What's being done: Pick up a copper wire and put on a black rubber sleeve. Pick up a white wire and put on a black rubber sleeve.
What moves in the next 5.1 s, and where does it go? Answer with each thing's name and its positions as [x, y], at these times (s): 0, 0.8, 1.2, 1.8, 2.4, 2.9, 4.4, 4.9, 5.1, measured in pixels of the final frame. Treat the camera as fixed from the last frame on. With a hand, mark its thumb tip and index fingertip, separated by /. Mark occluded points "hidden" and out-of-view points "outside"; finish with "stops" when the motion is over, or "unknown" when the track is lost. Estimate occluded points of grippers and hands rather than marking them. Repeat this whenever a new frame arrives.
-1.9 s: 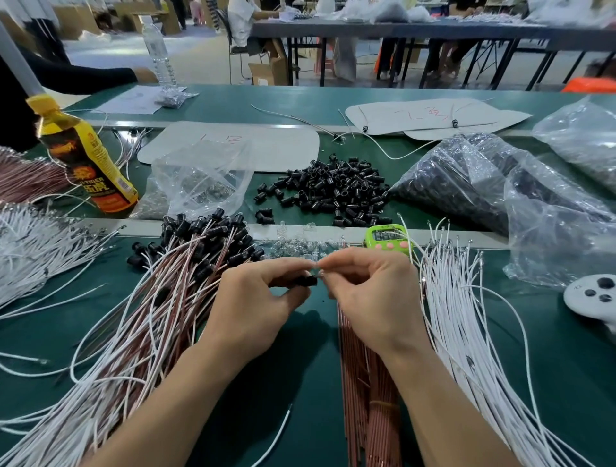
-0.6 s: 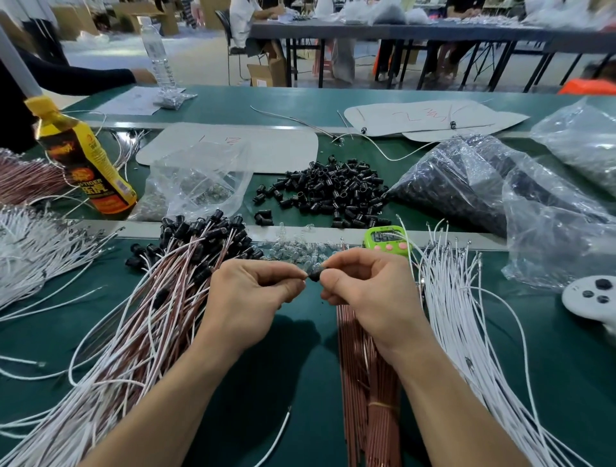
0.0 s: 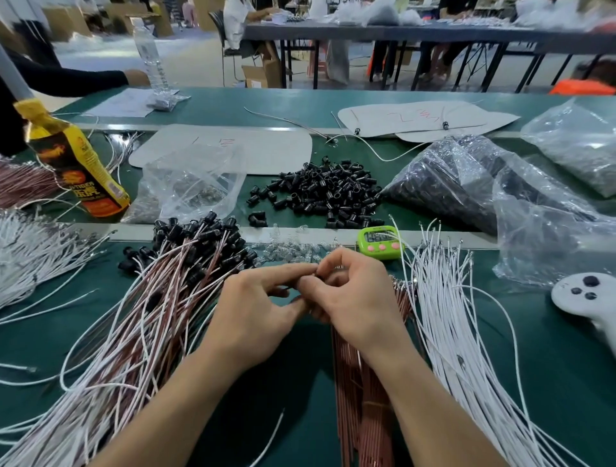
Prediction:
black rubber sleeve: [321, 275] [290, 283] [289, 280] [296, 279] [289, 277] [281, 276] stops
white wire: hidden [425, 314] [411, 248] [337, 254] [329, 244] [391, 222] [399, 216] stops
left hand: [308, 298]/[322, 271] [304, 291]/[301, 285] [304, 287]/[301, 283] [307, 294]/[307, 285] [299, 290]/[300, 276] [292, 289]/[296, 272] [289, 286]/[290, 277] stops
right hand: [299, 283]/[314, 277] [436, 322]/[441, 333] [441, 192]/[432, 206] [366, 225]/[358, 233] [299, 276]/[293, 272] [370, 226]/[365, 230] [352, 234]/[348, 240] [359, 234]/[355, 237] [356, 235]/[352, 242]

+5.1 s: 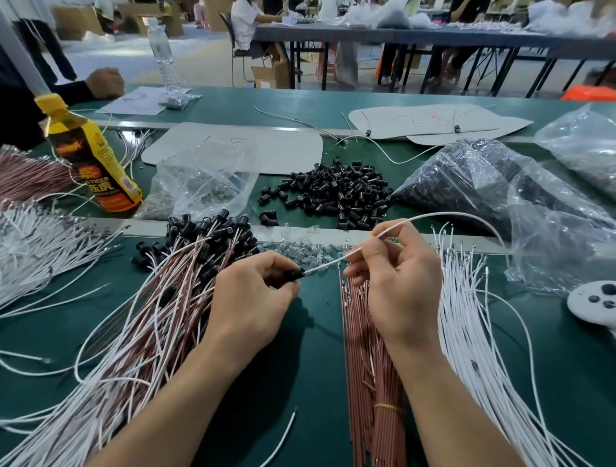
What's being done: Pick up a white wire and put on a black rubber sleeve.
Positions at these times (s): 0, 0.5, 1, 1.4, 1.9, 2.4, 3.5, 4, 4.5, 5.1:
black rubber sleeve: [292, 275] [295, 275] [301, 276] [299, 275] [264, 252] [229, 230] [291, 255] [293, 250] [309, 265] [311, 277]
copper-brown wire: hidden hidden hidden hidden hidden [250, 295] [286, 297] hidden hidden hidden
white wire: [416, 218] [413, 211] [413, 208] [408, 209] [358, 206] [336, 260] [377, 269] [376, 272] [381, 265] [383, 263]
left hand: [301, 285]/[302, 276] [301, 285]/[304, 273] [312, 283]/[311, 271] [311, 283]/[308, 269] [296, 260]/[302, 261] [219, 223]/[236, 221] [305, 256]/[292, 250] [309, 258]/[305, 243] [321, 275]/[316, 248] [338, 297]/[322, 267]
right hand: [371, 236]/[367, 243] [334, 255]/[340, 252] [325, 258]/[326, 274] [324, 254]/[318, 269] [282, 288]/[282, 282] [362, 268]/[384, 291] [315, 278]/[300, 267] [315, 297]/[308, 296] [296, 280]/[301, 286] [309, 291]/[301, 282]

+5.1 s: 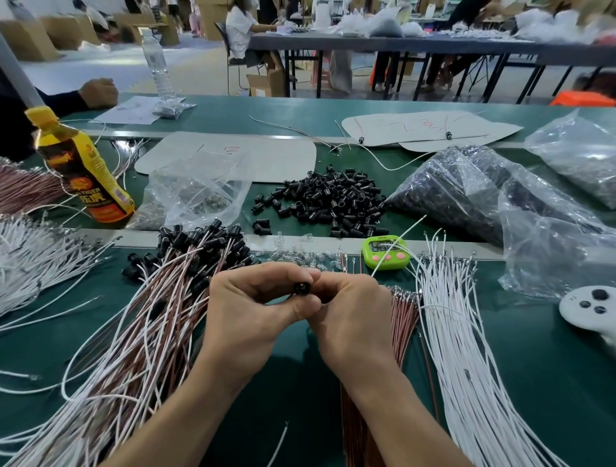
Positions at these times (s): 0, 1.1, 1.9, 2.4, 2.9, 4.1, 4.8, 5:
black rubber sleeve: [301, 288] [305, 291] [297, 287] [302, 285] [292, 280] [304, 273] [299, 281] [298, 281]
copper-brown wire: hidden [288, 301] hidden hidden hidden [261, 295] hidden hidden
left hand: [329, 308]/[312, 278] [334, 307]/[319, 275] [322, 303]/[312, 270] [317, 305]/[314, 268] [314, 301]/[304, 269] [295, 286]/[298, 273] [299, 289]/[294, 275] [297, 290]/[292, 277]
right hand: [301, 301]/[293, 292] [308, 304]/[298, 292] [290, 292]/[281, 278] [299, 298]/[282, 268] [292, 291]/[285, 278] [306, 274]/[303, 262] [296, 288]/[300, 258] [294, 291]/[296, 268]

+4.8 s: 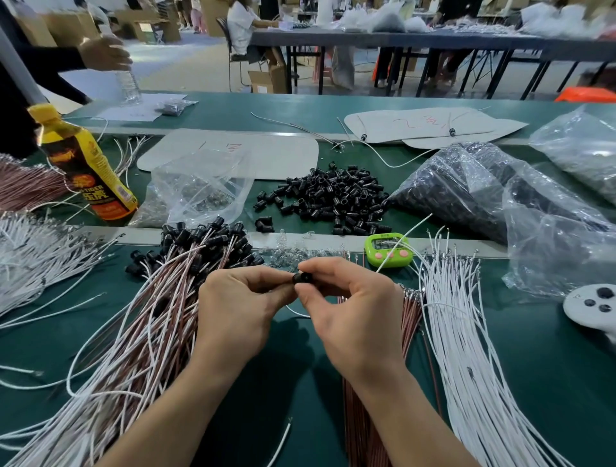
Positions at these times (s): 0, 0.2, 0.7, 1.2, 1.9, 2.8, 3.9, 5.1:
black rubber sleeve: [302, 278] [301, 279] [295, 284] [297, 286] [291, 264] [289, 268] [302, 280] [309, 302]
copper-brown wire: hidden hidden hidden hidden [269, 338] [253, 355] hidden hidden
white wire: [377, 272] [377, 271] [376, 275] [341, 306] [322, 340] [343, 336] [342, 342] [339, 354]
small clear plastic insert: hidden hidden hidden hidden hidden [331, 266] [312, 279] [318, 297]
left hand: [301, 287]/[296, 273] [300, 287]/[295, 275] [295, 292]/[295, 283] [298, 296]/[300, 287] [296, 275]/[298, 264] [288, 279]/[299, 274] [305, 292]/[320, 266] [307, 310]/[321, 292]
right hand: [299, 285]/[303, 256] [297, 288]/[299, 265] [290, 295]/[289, 273] [291, 294]/[293, 268] [312, 268]/[303, 243] [333, 258]/[327, 265] [315, 274]/[317, 277] [318, 304]/[319, 305]

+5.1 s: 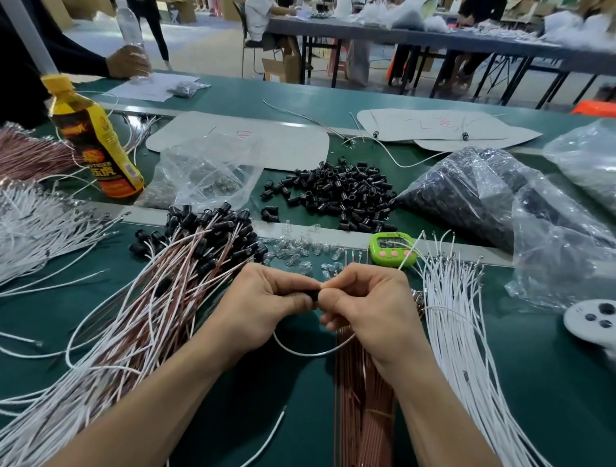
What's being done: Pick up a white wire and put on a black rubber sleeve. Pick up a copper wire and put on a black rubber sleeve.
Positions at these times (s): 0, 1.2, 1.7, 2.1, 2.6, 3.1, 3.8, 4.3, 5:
black rubber sleeve: [311, 295] [320, 281] [223, 174] [124, 99] [203, 223] hidden hidden hidden hidden
copper-brown wire: hidden hidden [279, 275] [174, 253] [181, 279] hidden hidden hidden hidden
white wire: [337, 348] [325, 355] [235, 285] [222, 325] [176, 367] hidden hidden hidden hidden
copper-brown wire: hidden hidden hidden hidden hidden hidden [393, 256] [379, 231] [364, 244]
left hand: [309, 302]/[323, 285] [316, 290]/[334, 277] [234, 186]/[233, 181] [132, 107]/[139, 118] [206, 247]/[200, 229] [252, 236]/[256, 220] [369, 303]/[371, 317] [319, 192]/[315, 190] [319, 189]/[317, 219]
right hand: [320, 297]/[321, 298] [325, 264]/[299, 263] [254, 266]/[269, 209] [79, 222]/[54, 267] [165, 316]/[141, 329] [312, 311]/[354, 323] [393, 256]/[380, 270] [367, 241]/[361, 245] [344, 250]/[342, 252]

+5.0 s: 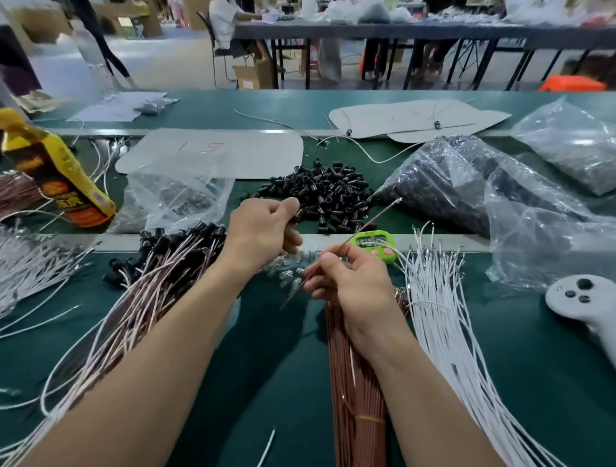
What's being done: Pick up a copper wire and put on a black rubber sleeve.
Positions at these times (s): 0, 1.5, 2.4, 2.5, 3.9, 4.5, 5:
copper-brown wire: [342, 247] [356, 246] [356, 255] [347, 259] [322, 276] [339, 261] [333, 255]
black rubber sleeve: [294, 218] [267, 303] [275, 284] [278, 288] [265, 292] [265, 285] [269, 281]
left hand: [292, 196]/[294, 226] [288, 312]/[283, 295] [282, 293]/[280, 271] [282, 297]/[284, 276] [259, 292]/[276, 278] [273, 297]/[270, 276] [277, 292]/[272, 275]
right hand: [323, 256]/[321, 258] [313, 269]/[318, 264] [296, 273]/[297, 283] [291, 278]/[293, 289] [375, 240]/[369, 239] [382, 237]/[377, 241] [323, 254]/[322, 264]

